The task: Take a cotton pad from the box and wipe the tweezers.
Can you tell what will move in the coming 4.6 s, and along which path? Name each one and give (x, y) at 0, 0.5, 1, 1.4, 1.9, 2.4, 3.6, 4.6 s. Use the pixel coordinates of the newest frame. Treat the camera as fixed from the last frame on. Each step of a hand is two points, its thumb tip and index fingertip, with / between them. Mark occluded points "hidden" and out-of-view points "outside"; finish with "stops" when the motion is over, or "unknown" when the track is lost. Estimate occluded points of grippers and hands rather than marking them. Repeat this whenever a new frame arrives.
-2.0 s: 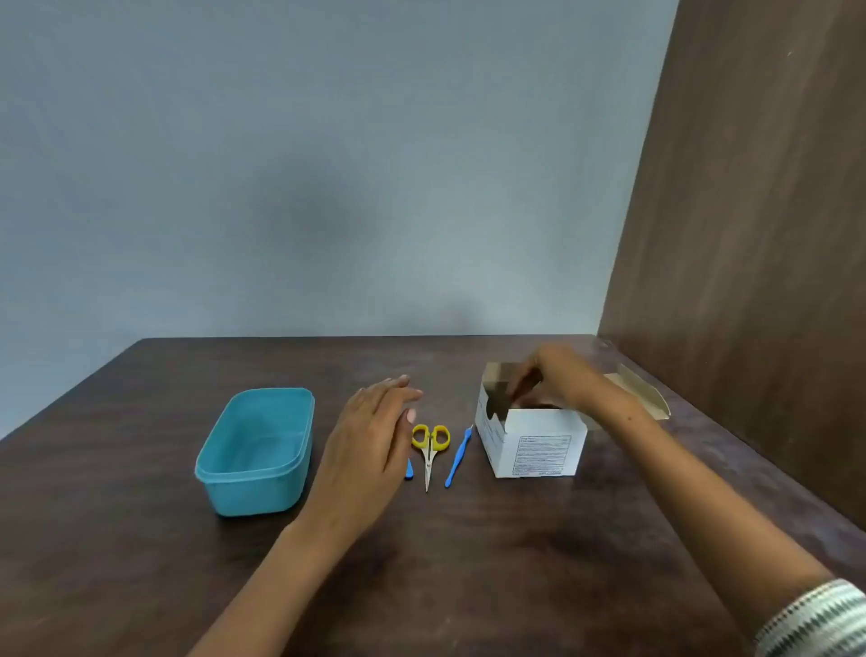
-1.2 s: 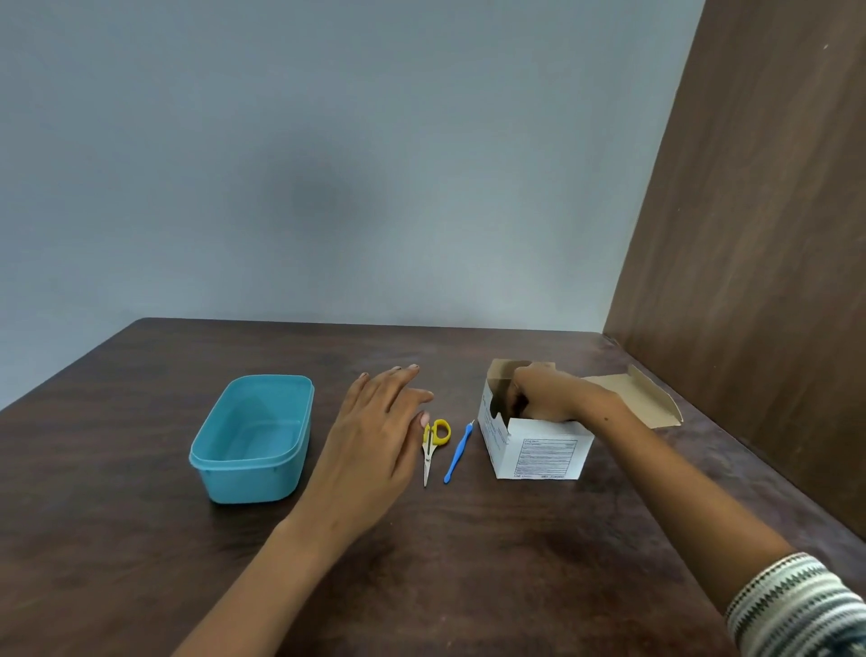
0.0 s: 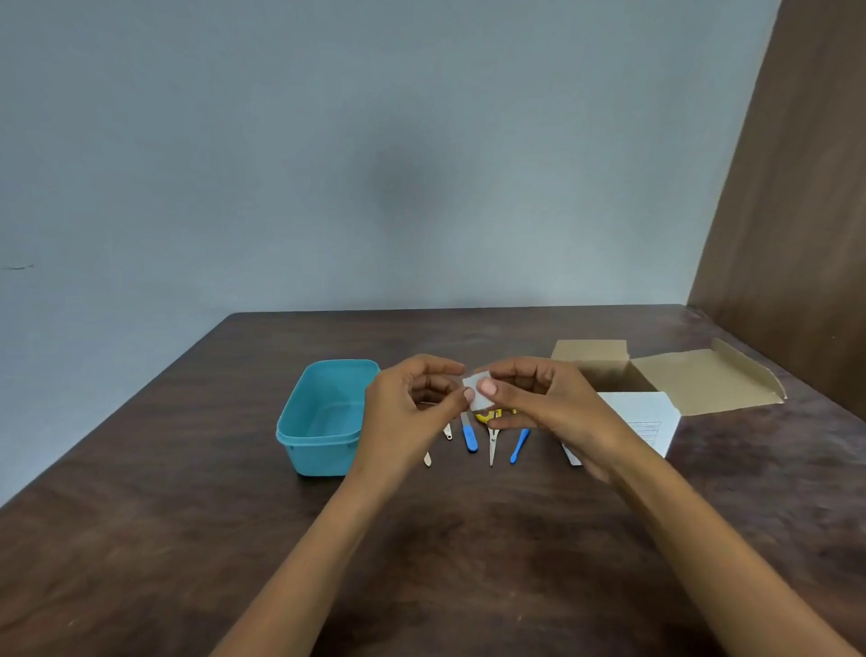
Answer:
white cotton pad: (478, 390) (480, 405) (476, 412) (477, 414) (482, 403) (480, 396) (474, 389) (472, 418)
metal tweezers: (428, 456) hidden hidden hidden (460, 401) (477, 381) (475, 371) (463, 387)
left hand: (470, 389)/(463, 370) (443, 427)/(445, 414) (420, 435)/(425, 431) (428, 442)/(431, 435) (439, 417)/(442, 386) (468, 405)/(462, 382) (475, 409)/(449, 394) (471, 395)/(474, 394)
right hand: (480, 382)/(467, 377) (484, 400)/(483, 393) (481, 408)/(479, 398) (482, 408)/(479, 400) (485, 400)/(487, 396) (482, 392)/(481, 388) (485, 399)/(483, 386) (464, 422)/(494, 403)

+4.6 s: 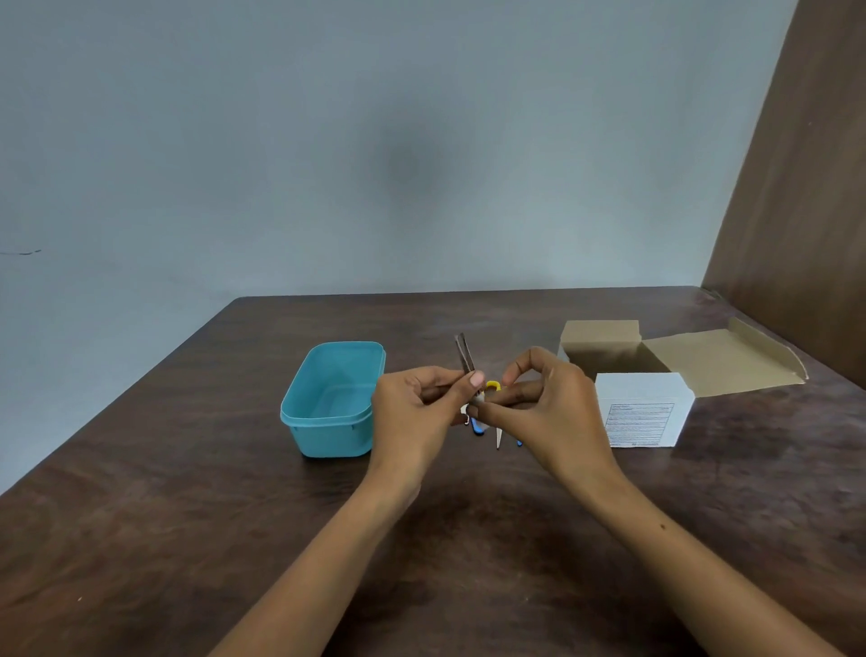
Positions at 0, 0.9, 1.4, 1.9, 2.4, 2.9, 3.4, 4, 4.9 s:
white cotton pad: (479, 400) (474, 400) (477, 399) (473, 397) (477, 398) (476, 389) (489, 364) (503, 353) (492, 357)
metal tweezers: (470, 367) (460, 363) (464, 363) (460, 363) (451, 357) (459, 360) (460, 372) (479, 395) (477, 386)
left hand: (478, 376)/(481, 375) (470, 364)/(473, 366) (471, 368)/(475, 367) (465, 364)/(471, 361) (454, 356)/(462, 357) (465, 363)/(466, 365) (462, 365)/(468, 373) (476, 385)/(485, 379) (473, 382)/(492, 376)
right hand: (471, 404)/(502, 384) (466, 404)/(512, 388) (470, 401)/(512, 389) (464, 404)/(511, 395) (472, 410)/(518, 403) (477, 391)/(476, 386) (493, 367)/(496, 361) (509, 354)/(503, 343) (505, 366)/(489, 350)

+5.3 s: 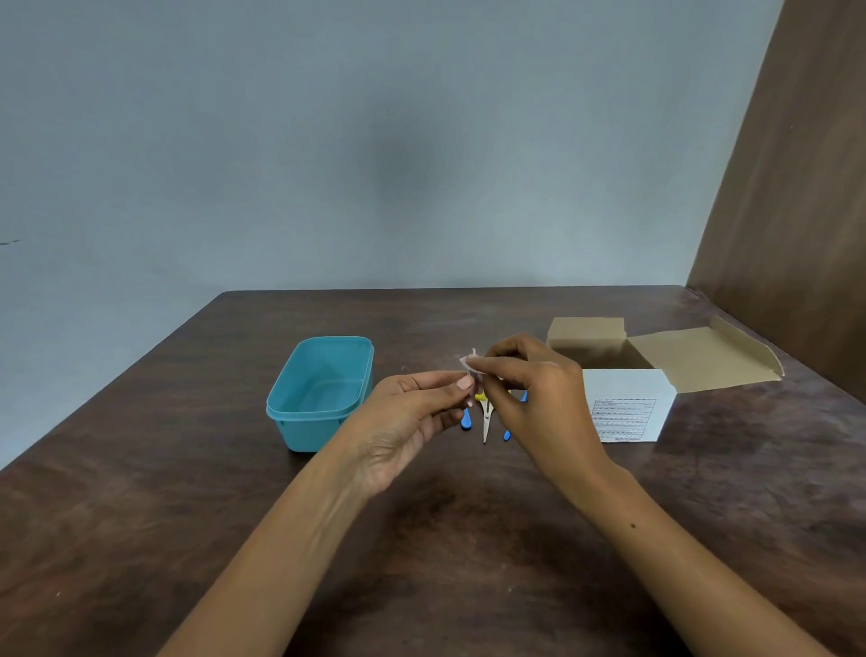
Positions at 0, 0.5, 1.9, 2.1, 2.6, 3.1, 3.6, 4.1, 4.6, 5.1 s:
white cotton pad: (470, 364) (464, 376) (497, 369) (485, 358) (465, 398) (475, 405) (480, 408) (481, 408) (503, 402) (503, 344)
metal tweezers: (471, 378) (468, 369) (478, 396) (480, 395) (467, 402) (470, 411) (471, 411) (480, 414) (474, 392) (481, 365)
left hand: (470, 382)/(482, 379) (474, 402)/(463, 370) (477, 416)/(478, 393) (469, 411)/(473, 397) (463, 407)/(453, 401) (460, 406)/(451, 402) (463, 403)/(445, 397) (469, 406)/(460, 393) (445, 387)/(441, 379) (449, 375)/(460, 368)
right hand: (482, 375)/(468, 356) (476, 382)/(463, 374) (517, 369)/(490, 365) (511, 362)/(485, 354) (472, 398)/(464, 396) (485, 393)/(482, 399) (486, 401)/(490, 403) (484, 403)/(487, 407) (500, 387)/(504, 394) (508, 344)/(502, 344)

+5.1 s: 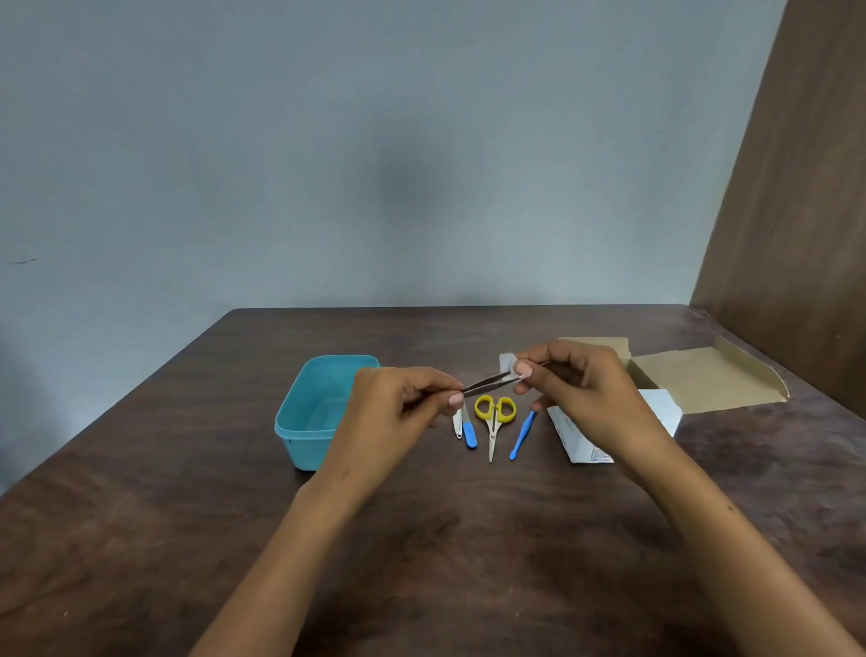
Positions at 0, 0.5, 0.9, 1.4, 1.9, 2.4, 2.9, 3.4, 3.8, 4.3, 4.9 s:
white cotton pad: (509, 364) (521, 345) (517, 347) (512, 352) (488, 376) (494, 372) (506, 376) (506, 366) (488, 373) (497, 371) (494, 376)
metal tweezers: (487, 385) (500, 384) (493, 378) (493, 387) (488, 372) (484, 379) (502, 376) (489, 359) (492, 363) (497, 369) (500, 375)
left hand: (456, 395)/(466, 388) (482, 399)/(492, 397) (479, 392)/(487, 388) (483, 396)/(494, 394) (471, 393)/(475, 386) (468, 396)/(469, 391) (477, 398)/(483, 388) (467, 386)/(476, 385) (480, 399)/(494, 400) (482, 395)/(498, 404) (479, 396)/(493, 409)
right hand: (514, 364)/(508, 365) (530, 349)/(531, 339) (525, 353)/(524, 344) (511, 356)/(501, 359) (479, 385)/(468, 391) (482, 380)/(472, 389) (493, 384)/(497, 384) (507, 373)/(500, 366) (489, 376)/(483, 380) (494, 372)/(490, 379) (487, 384)/(500, 382)

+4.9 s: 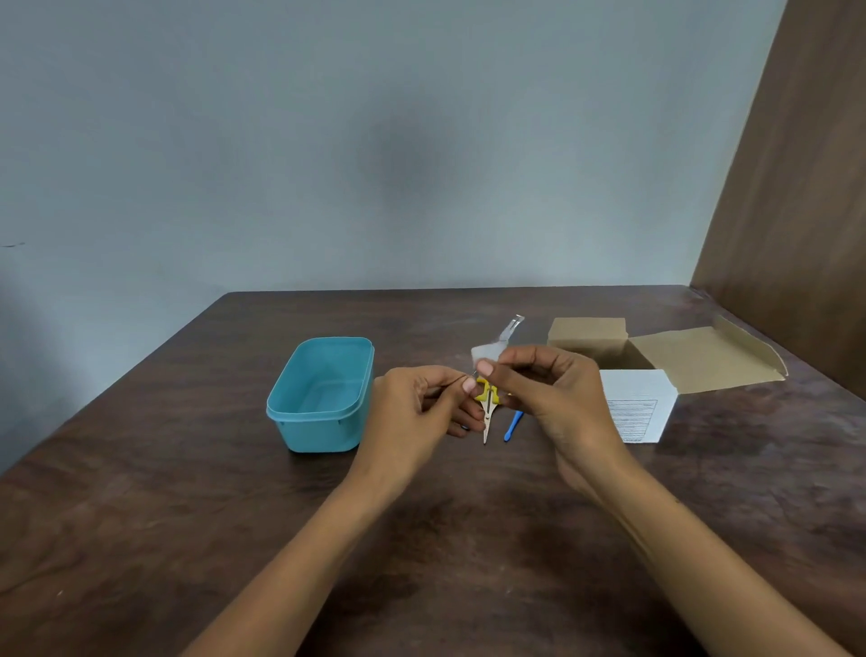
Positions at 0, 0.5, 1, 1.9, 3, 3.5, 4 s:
white cotton pad: (487, 356) (524, 334) (519, 333) (511, 343) (510, 342) (528, 332) (464, 375)
metal tweezers: (492, 355) (495, 368) (485, 365) (484, 373) (479, 378) (465, 373) (370, 336)
left hand: (471, 377)/(486, 389) (474, 387)/(485, 401) (467, 387)/(477, 389) (477, 386)/(489, 390) (476, 380)/(495, 400) (460, 379)/(472, 385) (370, 344)/(371, 352)
right hand: (479, 365)/(492, 362) (515, 335)/(523, 339) (516, 336)/(515, 335) (509, 341)/(509, 343) (510, 339)/(508, 342) (534, 328)/(533, 330) (470, 373)/(474, 380)

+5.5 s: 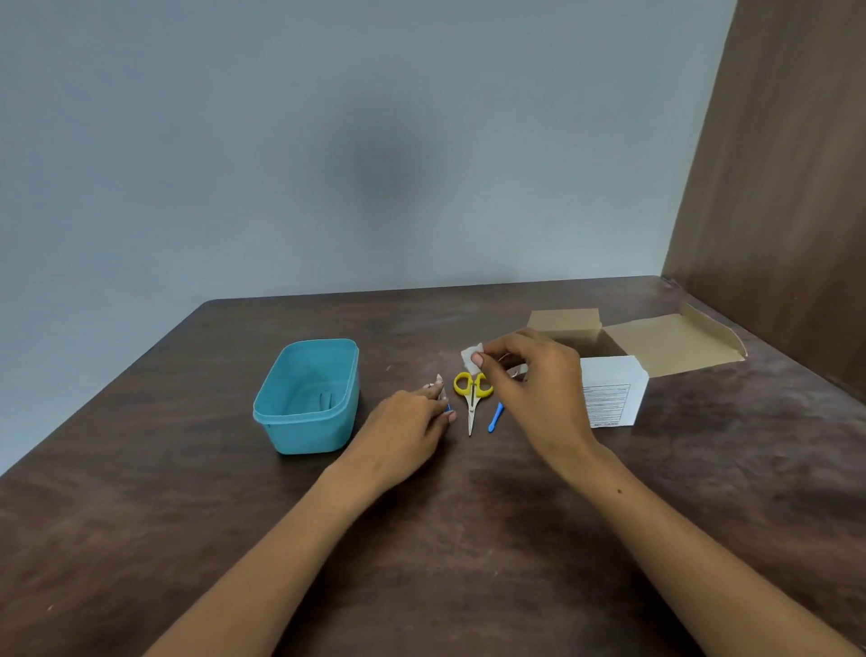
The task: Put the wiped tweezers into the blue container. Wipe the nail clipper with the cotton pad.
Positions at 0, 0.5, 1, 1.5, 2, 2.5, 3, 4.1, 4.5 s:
white cotton pad: (472, 358) (467, 366) (464, 365) (457, 376) (462, 379) (460, 386) (456, 381) (447, 393) (471, 362)
metal nail clipper: (432, 392) (425, 412) (434, 400) (447, 398) (446, 382) (450, 387) (452, 396) (442, 384) (448, 377)
left hand: (454, 409)/(452, 401) (426, 417)/(432, 399) (432, 398)/(436, 391) (451, 392)/(447, 383) (439, 385)/(432, 370) (443, 376)/(449, 369) (448, 373)/(454, 363) (439, 370)/(444, 367) (426, 359)/(431, 359)
right hand: (480, 353)/(482, 357) (472, 361)/(475, 362) (468, 360)/(471, 364) (459, 376)/(472, 373) (457, 385)/(461, 378) (448, 395)/(469, 378) (449, 384)/(452, 378) (440, 399)/(448, 391) (463, 360)/(460, 375)

